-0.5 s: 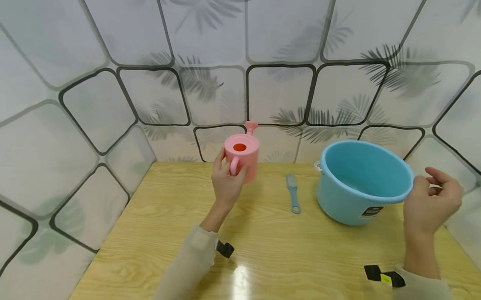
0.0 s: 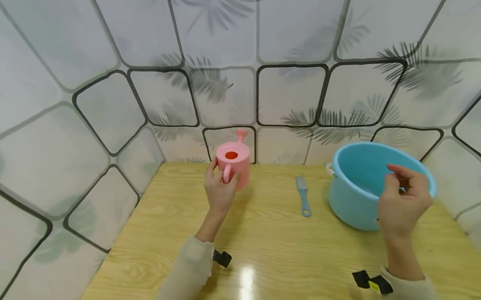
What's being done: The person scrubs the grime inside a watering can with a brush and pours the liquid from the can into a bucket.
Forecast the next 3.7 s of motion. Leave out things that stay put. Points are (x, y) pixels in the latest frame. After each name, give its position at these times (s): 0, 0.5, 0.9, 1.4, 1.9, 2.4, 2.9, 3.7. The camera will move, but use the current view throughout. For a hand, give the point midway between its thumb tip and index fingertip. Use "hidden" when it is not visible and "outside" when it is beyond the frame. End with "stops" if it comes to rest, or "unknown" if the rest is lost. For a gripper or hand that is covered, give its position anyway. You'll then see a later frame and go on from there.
pink watering can: (234, 165) (223, 171) (222, 177) (219, 179) (219, 180) (216, 181) stops
left hand: (234, 172) (225, 177) (223, 178) (219, 179) (220, 180) (215, 186) stops
right hand: (391, 170) (354, 174) (338, 180) (326, 186) (321, 190) (315, 194) (303, 197) (298, 201)

